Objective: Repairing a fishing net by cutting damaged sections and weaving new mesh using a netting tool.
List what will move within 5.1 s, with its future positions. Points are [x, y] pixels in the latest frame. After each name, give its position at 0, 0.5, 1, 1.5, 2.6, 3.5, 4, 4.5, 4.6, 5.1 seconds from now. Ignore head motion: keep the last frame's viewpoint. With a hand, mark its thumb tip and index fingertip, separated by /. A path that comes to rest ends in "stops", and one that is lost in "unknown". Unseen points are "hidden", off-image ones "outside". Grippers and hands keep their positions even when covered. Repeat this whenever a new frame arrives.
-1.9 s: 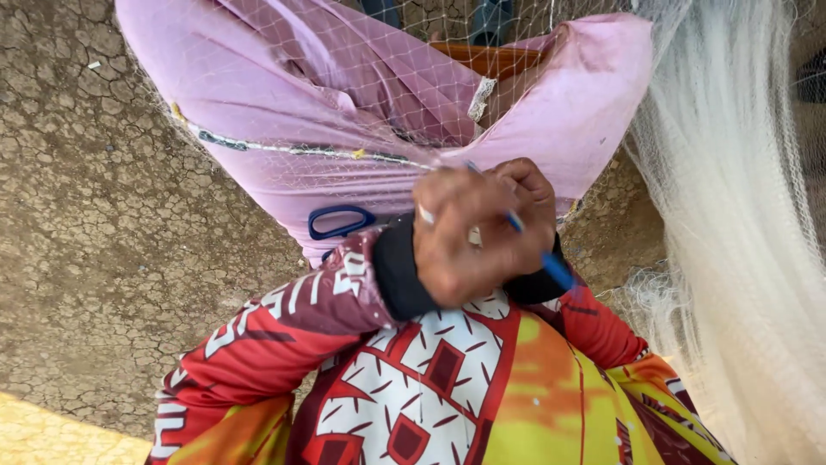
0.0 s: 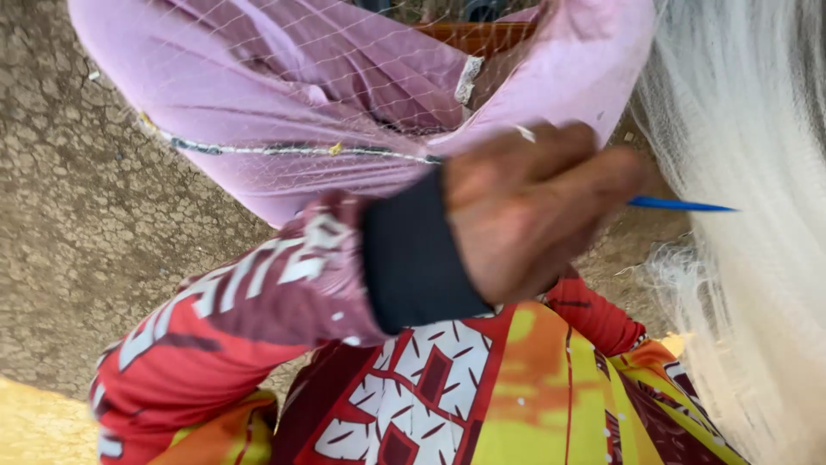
blue netting needle: [639, 201] [447, 181] [464, 171] [452, 171] [379, 219] hidden hidden hidden hidden [334, 232]
fishing net with weighted rope edge: [368, 103] [563, 70] [797, 61] hidden [702, 121] hidden hidden hidden hidden hidden
left hand: [604, 204]/[629, 189] [440, 178]/[443, 153] [445, 171]/[458, 149] [440, 170]/[447, 148] [396, 249]/[407, 229] [361, 287]/[372, 271] [282, 281]/[286, 265] [214, 224]/[228, 193] [201, 183]/[225, 161] outside
right hand: [542, 188]/[526, 159] [497, 180]/[500, 149] [485, 187]/[493, 144] [487, 177]/[495, 139] [466, 179]/[476, 134] [425, 234]/[430, 235] [398, 241]/[404, 239] [312, 309]/[302, 292] [300, 302]/[275, 286] [336, 250]/[324, 235]

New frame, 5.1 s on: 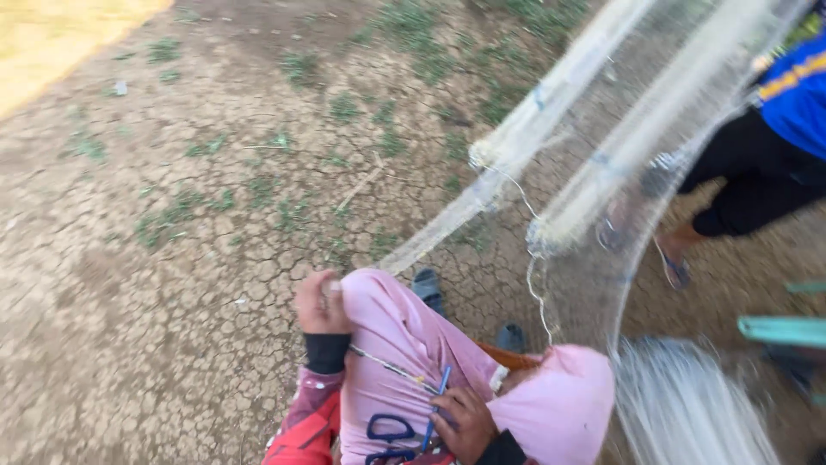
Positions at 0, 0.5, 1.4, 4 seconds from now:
blue netting needle: [438, 406] [448, 403] [453, 413] [493, 392]
left hand: [337, 290]/[332, 274] [398, 299]/[379, 275] [396, 303]/[379, 279] unknown
right hand: [432, 417]/[431, 404] [444, 416]/[443, 403] [454, 422]/[453, 409] [494, 389]/[483, 402]

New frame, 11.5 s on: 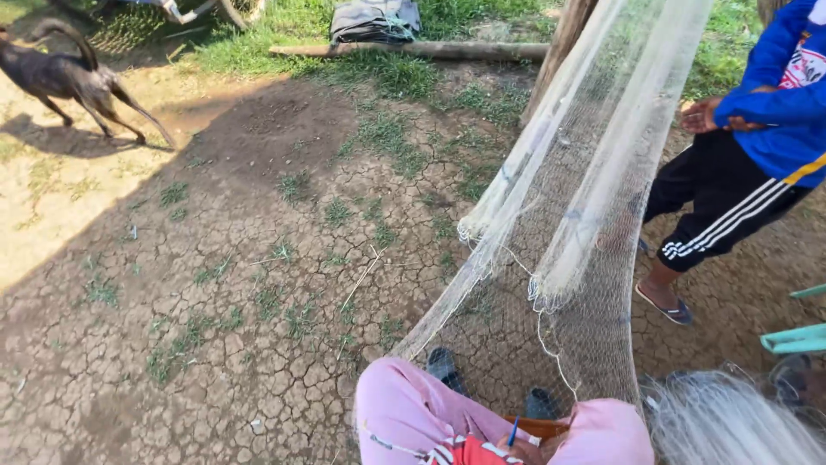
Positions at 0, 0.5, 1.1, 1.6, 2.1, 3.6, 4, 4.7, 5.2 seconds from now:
blue netting needle: hidden [514, 441] outside [467, 443] outside outside outside [529, 452] outside
fishing net with weighted rope edge: [523, 342] [523, 342] [523, 342] [523, 342] [587, 415] [529, 401] [504, 408] [495, 402] [495, 404]

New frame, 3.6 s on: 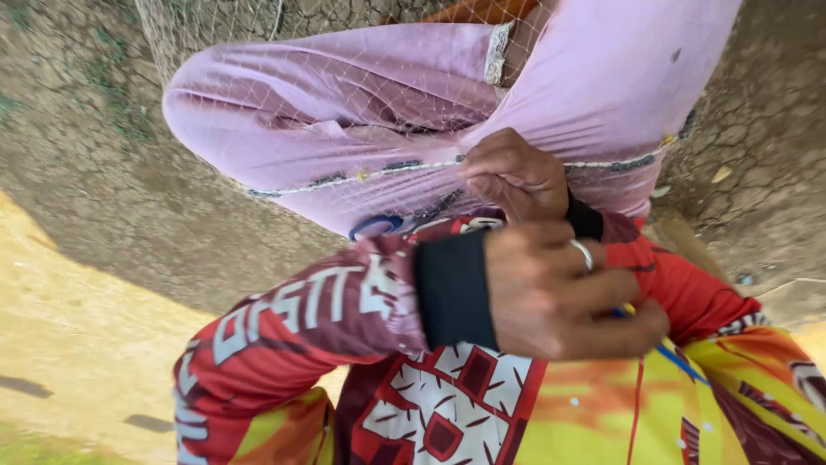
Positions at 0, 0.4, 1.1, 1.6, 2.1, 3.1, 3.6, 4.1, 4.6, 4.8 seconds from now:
blue netting needle: [652, 341] outside [462, 156] [574, 203] [453, 217] [542, 311] [633, 290] [484, 164] [475, 161] [500, 159]
fishing net with weighted rope edge: [407, 110] [361, 109] [335, 92] [342, 93] [369, 89] [372, 88] [382, 87] [373, 79] [396, 71] [388, 76]
left hand: [637, 298]/[654, 298] [733, 462]/outside [466, 160]/[461, 140] [576, 199]/[575, 185] [448, 225]/[466, 199] [522, 301]/[557, 294] [600, 280]/[640, 272] [483, 145]/[473, 130] [463, 158]/[453, 153] [485, 177]/[499, 134]
right hand: [468, 195]/[464, 186] [525, 168]/[542, 135] [585, 136]/[574, 151] [558, 130]/[548, 145] [541, 107]/[533, 109] [552, 141]/[553, 128] [562, 163]/[571, 144] [552, 152]/[577, 96] [540, 171]/[576, 103] [522, 176]/[558, 104]

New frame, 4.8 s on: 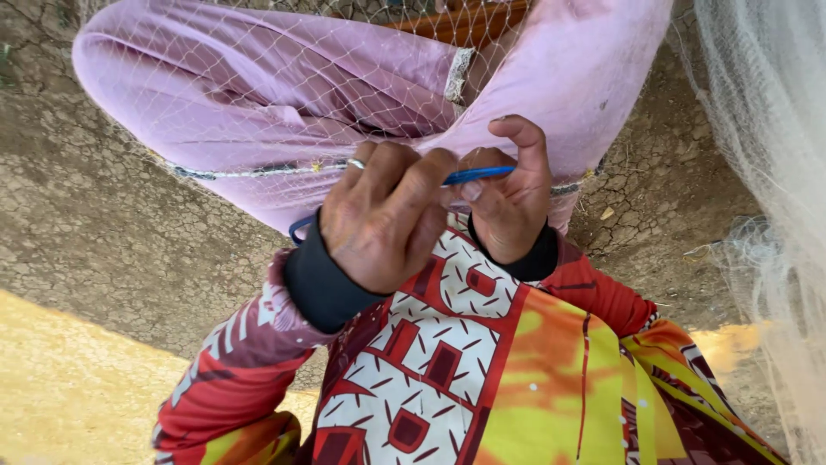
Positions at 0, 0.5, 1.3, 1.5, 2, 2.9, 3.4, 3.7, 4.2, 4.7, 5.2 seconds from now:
blue netting needle: [454, 177] [473, 266] [232, 207] [383, 197] [382, 318] [362, 181] [386, 183] [476, 180] [621, 356] [447, 195] [499, 190]
fishing net with weighted rope edge: [374, 106] [367, 116] [370, 113] [364, 114] [367, 112] [358, 111] [366, 105] [357, 102] [354, 136] [367, 113] [371, 111]
left hand: [441, 193]/[454, 154] [471, 229]/[470, 218] [249, 227]/[266, 212] [361, 203]/[360, 181] [361, 316]/[387, 289] [337, 180]/[323, 199] [364, 177]/[342, 198] [459, 185]/[472, 157] [607, 371]/[630, 353] [432, 198]/[423, 187] [488, 203]/[505, 170]
right hand: [470, 191]/[497, 126] [454, 179]/[483, 135] [455, 164]/[485, 115] [453, 164]/[485, 116] [456, 170]/[482, 124] [408, 223]/[406, 218] [406, 224]/[404, 215] [424, 231]/[425, 226] [437, 210]/[447, 179] [508, 166]/[505, 165] [493, 177]/[495, 178]

